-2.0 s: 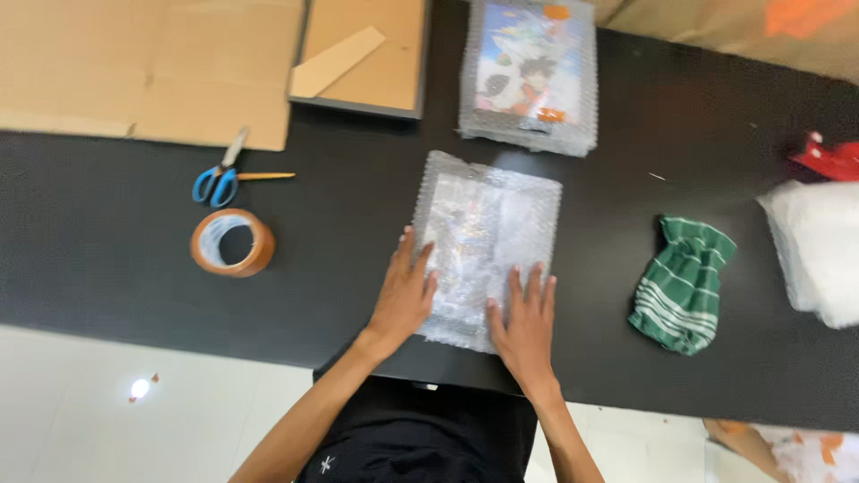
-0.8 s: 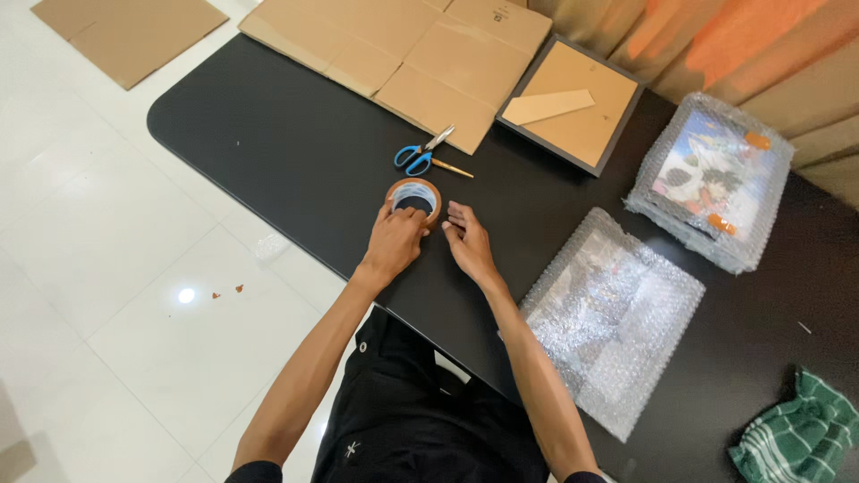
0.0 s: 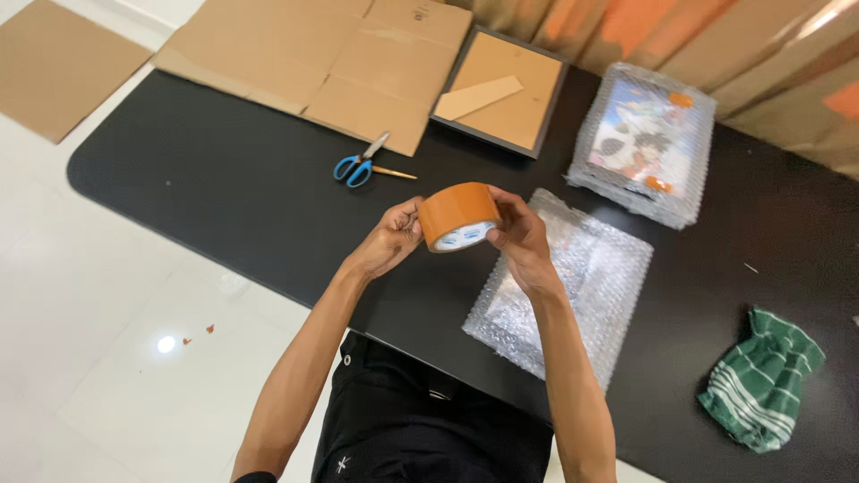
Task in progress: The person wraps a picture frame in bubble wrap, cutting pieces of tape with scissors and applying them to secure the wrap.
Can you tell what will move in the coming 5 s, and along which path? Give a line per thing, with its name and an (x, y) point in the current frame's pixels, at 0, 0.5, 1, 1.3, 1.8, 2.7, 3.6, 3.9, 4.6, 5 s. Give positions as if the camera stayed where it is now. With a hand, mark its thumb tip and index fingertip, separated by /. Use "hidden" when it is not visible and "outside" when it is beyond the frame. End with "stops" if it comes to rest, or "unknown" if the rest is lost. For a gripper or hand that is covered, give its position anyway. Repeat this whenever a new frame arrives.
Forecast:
roll of brown packing tape: (459, 217) (549, 241) (579, 266) (571, 267) (565, 249) (568, 263) (560, 261) (560, 261) (550, 251) (551, 253)
left hand: (424, 221)/(430, 220) (506, 256)/(541, 206) (569, 294)/(588, 241) (558, 288)/(569, 257) (558, 286)/(556, 259) (572, 288)/(568, 268) (576, 271)/(565, 265) (575, 273)/(564, 268) (570, 279)/(560, 266) (568, 284)/(559, 270)
right hand: (483, 230)/(490, 190) (544, 273)/(584, 232) (573, 291)/(613, 252) (567, 291)/(596, 251) (577, 273)/(600, 236) (596, 259)/(607, 247) (585, 283)/(593, 264) (579, 280)/(591, 265) (577, 269)/(582, 269) (583, 266)/(584, 274)

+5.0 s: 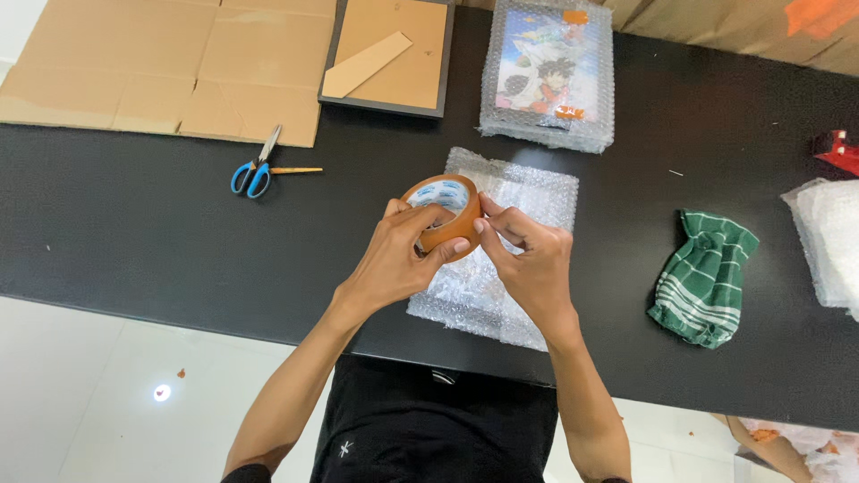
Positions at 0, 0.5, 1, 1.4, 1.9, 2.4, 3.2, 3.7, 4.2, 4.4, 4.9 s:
roll of brown packing tape: (443, 216) (440, 220) (441, 222) (442, 224) (444, 231) (439, 220) (452, 237) (448, 242) (444, 246) (447, 244) (432, 261)
left hand: (467, 243)/(457, 231) (463, 245)/(452, 236) (465, 247)/(456, 237) (463, 250)/(454, 244) (429, 237)/(435, 231) (391, 189)/(426, 188) (417, 208)/(444, 183) (417, 210)/(445, 193) (414, 213)/(447, 198) (415, 211)/(449, 195) (411, 218)/(451, 217)
right hand: (479, 221)/(482, 228) (472, 229)/(474, 232) (477, 234)/(479, 238) (478, 229)/(481, 238) (489, 243)/(494, 229) (466, 258)/(504, 198) (451, 270)/(478, 230) (459, 265)/(473, 235) (459, 270)/(477, 253) (460, 268)/(481, 243) (472, 263)/(460, 251)

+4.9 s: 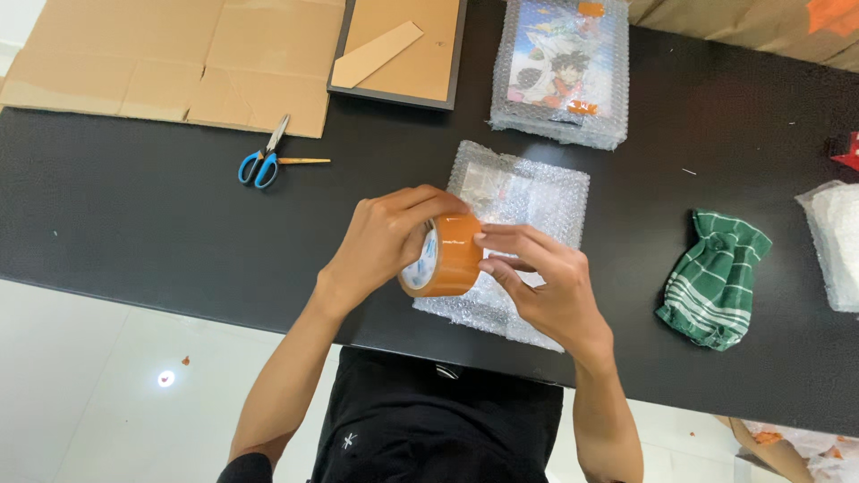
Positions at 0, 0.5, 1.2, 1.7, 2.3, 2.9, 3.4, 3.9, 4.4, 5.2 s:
roll of brown packing tape: (442, 255) (437, 270) (437, 270) (446, 259) (500, 225) (489, 232) (494, 245) (507, 248) (511, 251) (516, 214)
left hand: (421, 211)/(463, 211) (424, 226)/(467, 231) (419, 232)/(459, 230) (436, 221)/(445, 220) (456, 201)/(473, 199) (477, 211)/(472, 229) (483, 213)/(477, 235) (496, 238)/(491, 252) (498, 248)/(492, 258) (493, 235)/(507, 233)
right hand: (482, 258)/(471, 245) (485, 273)/(480, 273) (484, 264)/(478, 266) (470, 262)/(470, 230) (549, 198)/(499, 192) (556, 210)/(486, 205) (503, 224)/(494, 222) (500, 230)/(508, 208) (499, 236)/(516, 206) (517, 229)/(503, 247)

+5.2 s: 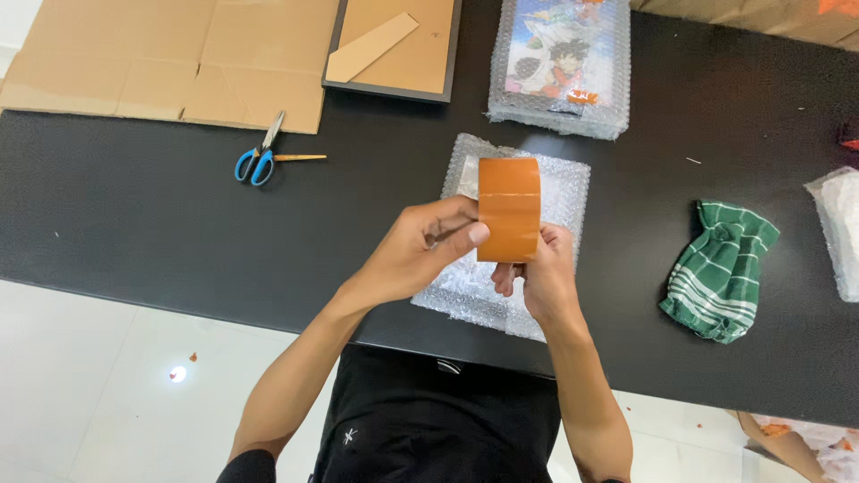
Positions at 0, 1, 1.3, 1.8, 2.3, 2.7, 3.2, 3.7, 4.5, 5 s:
roll of brown packing tape: (509, 209) (489, 202) (482, 206) (482, 217) (486, 226) (477, 224) (468, 224) (476, 217) (465, 200) (458, 201)
left hand: (483, 232)/(499, 229) (483, 231)/(494, 225) (485, 262)/(483, 236) (493, 262)/(493, 237) (481, 243)/(490, 233) (488, 258)/(490, 245) (490, 271)/(483, 260) (490, 269)/(484, 254) (475, 254)/(477, 237) (473, 247)/(473, 229)
right hand: (512, 224)/(499, 243) (514, 251)/(527, 227) (516, 251)/(533, 230) (517, 258)/(536, 243) (515, 258)/(538, 240) (521, 256)/(535, 239) (523, 242)/(533, 239) (525, 247)/(537, 244) (518, 233)/(522, 230) (508, 221)/(511, 222)

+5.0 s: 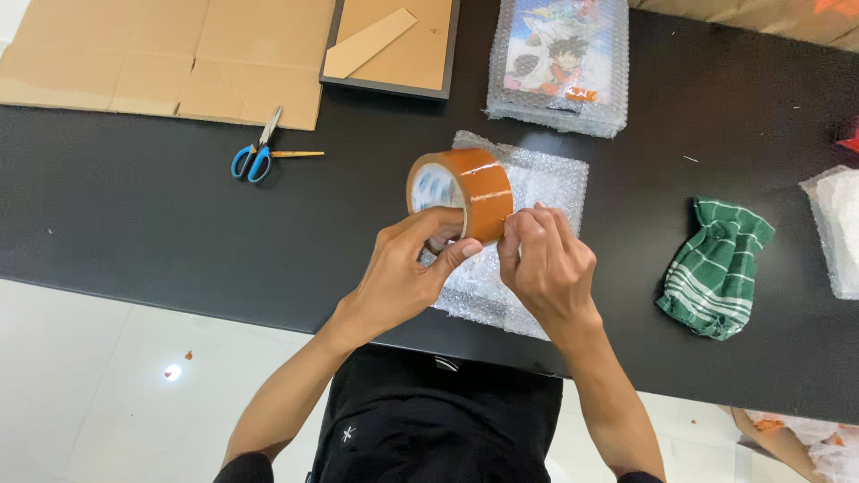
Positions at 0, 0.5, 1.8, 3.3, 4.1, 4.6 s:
roll of brown packing tape: (460, 199) (473, 201) (466, 211) (447, 208) (471, 263) (456, 247)
left hand: (475, 245)/(475, 227) (468, 224)/(470, 208) (491, 249)/(480, 217) (486, 234)/(467, 211) (496, 291)/(465, 278) (478, 252)/(449, 255)
right hand: (510, 219)/(513, 220) (504, 222)/(511, 220) (486, 237)/(507, 224) (507, 218)/(505, 222) (529, 254)/(528, 258) (541, 232)/(542, 234)

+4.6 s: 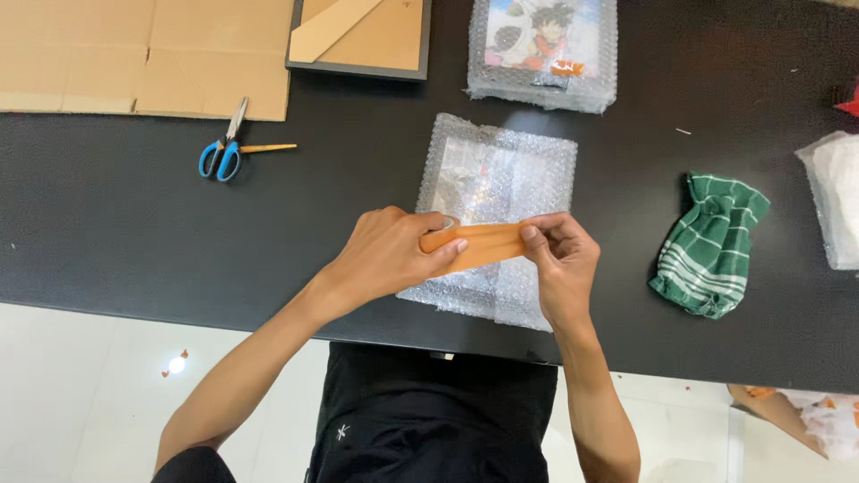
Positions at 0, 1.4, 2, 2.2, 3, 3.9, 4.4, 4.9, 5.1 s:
roll of brown packing tape: (436, 243) (287, 261) (232, 245) (195, 251) (128, 263) (262, 219) (277, 212) stops
blue-handled scissors: (225, 145) (225, 145) (225, 145) (225, 145) (234, 137) (352, 167) (364, 170) (363, 166) (351, 167)
left hand: (459, 249)/(429, 252) (306, 226)/(306, 192) (227, 196)/(247, 193) (186, 216)/(185, 204) (102, 205)/(102, 198) (262, 179)/(265, 175) (274, 178)/(277, 171) (272, 173)/(275, 169) (269, 169)/(273, 166)
right hand: (526, 222)/(528, 223) (312, 199)/(263, 205) (283, 101)/(269, 101) (251, 153)/(247, 150) (251, 152)/(261, 153) (377, 184)/(384, 172) (395, 186)/(388, 169) (387, 185)/(377, 152) (373, 188)/(361, 157)

